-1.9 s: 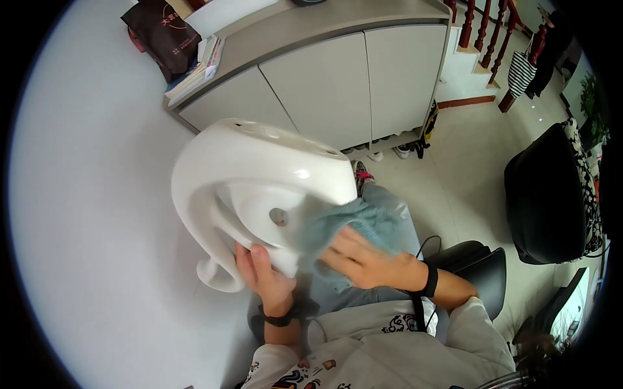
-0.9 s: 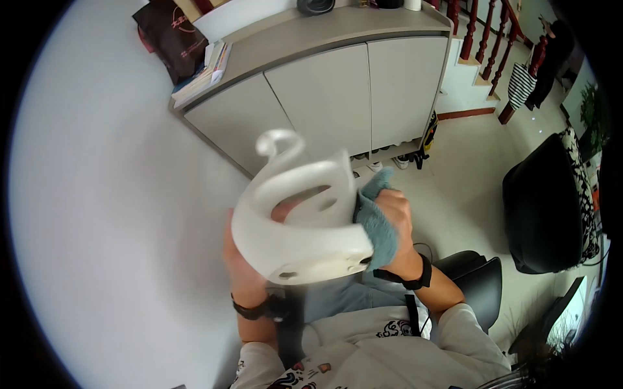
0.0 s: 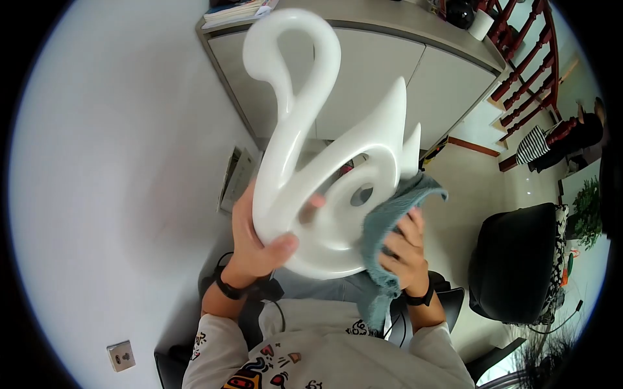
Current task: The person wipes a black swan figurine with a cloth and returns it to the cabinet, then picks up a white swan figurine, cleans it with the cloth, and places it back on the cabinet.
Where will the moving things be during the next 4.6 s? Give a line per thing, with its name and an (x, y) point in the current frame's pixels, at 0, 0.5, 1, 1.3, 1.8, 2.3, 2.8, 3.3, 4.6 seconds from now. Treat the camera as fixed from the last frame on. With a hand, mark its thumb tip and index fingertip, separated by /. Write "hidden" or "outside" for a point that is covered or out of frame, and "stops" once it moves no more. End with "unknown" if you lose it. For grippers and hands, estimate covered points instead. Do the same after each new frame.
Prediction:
white swan figurine: (316, 180) (325, 192) (331, 195) (330, 193) (337, 212) (336, 232) (354, 235) (357, 265) (358, 263)
teal cleaning cloth: (385, 233) (380, 240) (371, 232) (378, 242) (413, 222) (427, 213) (440, 200) (431, 239) (442, 234)
left hand: (298, 235)/(296, 176) (319, 261)/(291, 197) (334, 265)/(304, 201) (333, 260)/(306, 200) (321, 276)/(310, 211) (309, 273)/(315, 219) (326, 282)/(333, 231) (330, 305)/(347, 258) (321, 298)/(339, 254)
right hand: (370, 256)/(364, 246) (366, 243)/(360, 226) (376, 222)/(373, 190) (366, 243)/(376, 208) (407, 199)/(402, 183) (417, 202)/(425, 175) (448, 188)/(451, 178) (433, 238)/(426, 198) (428, 237)/(422, 206)

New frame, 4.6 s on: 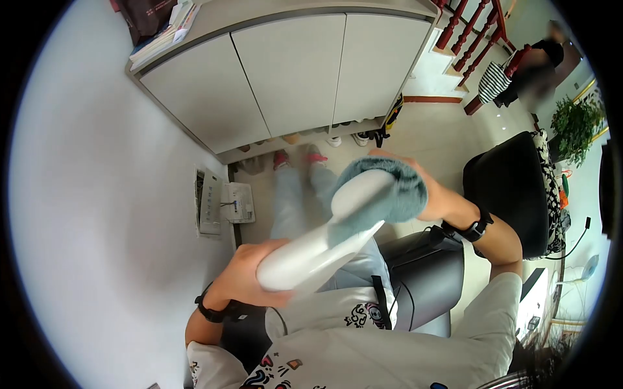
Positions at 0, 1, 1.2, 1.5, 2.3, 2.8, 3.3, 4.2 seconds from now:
white swan figurine: (316, 251) (302, 239) (290, 231) (284, 222) (265, 213) (258, 199) (239, 187) (292, 151)
teal cleaning cloth: (389, 199) (357, 236) (390, 185) (423, 153) (347, 192) (351, 182) (338, 205) (347, 224)
left hand: (291, 294)/(295, 246) (277, 280)/(280, 229) (258, 275)/(260, 224) (240, 275)/(243, 216) (227, 274)/(225, 206) (221, 255)/(227, 198) (200, 266)/(202, 197) (299, 251)/(254, 164)
right hand: (373, 206)/(358, 176) (366, 236)/(342, 215) (406, 188)/(392, 171) (468, 150)/(445, 126) (334, 206)/(326, 155) (342, 159)/(342, 144) (317, 209)/(321, 175) (331, 221)/(337, 198)

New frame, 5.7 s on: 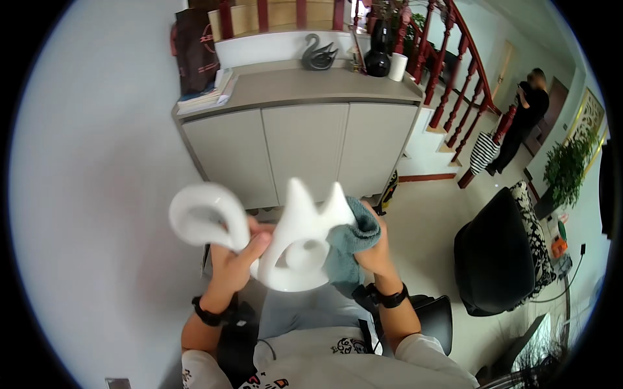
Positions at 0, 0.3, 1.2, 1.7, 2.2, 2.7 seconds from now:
white swan figurine: (282, 241) (272, 216) outside (251, 12) (269, 38) (275, 41)
teal cleaning cloth: (350, 243) (332, 214) (261, 60) (328, 55) (347, 75) (335, 47)
left hand: (266, 238)/(261, 232) (269, 210)/(271, 194) outside (262, 3)/(256, 6) (284, 31)/(278, 35) (291, 34)/(285, 36)
right hand: (339, 232)/(342, 206) (326, 187)/(320, 179) (284, 35)/(277, 43) (340, 44)/(326, 51) (368, 63)/(362, 68) (348, 35)/(347, 49)

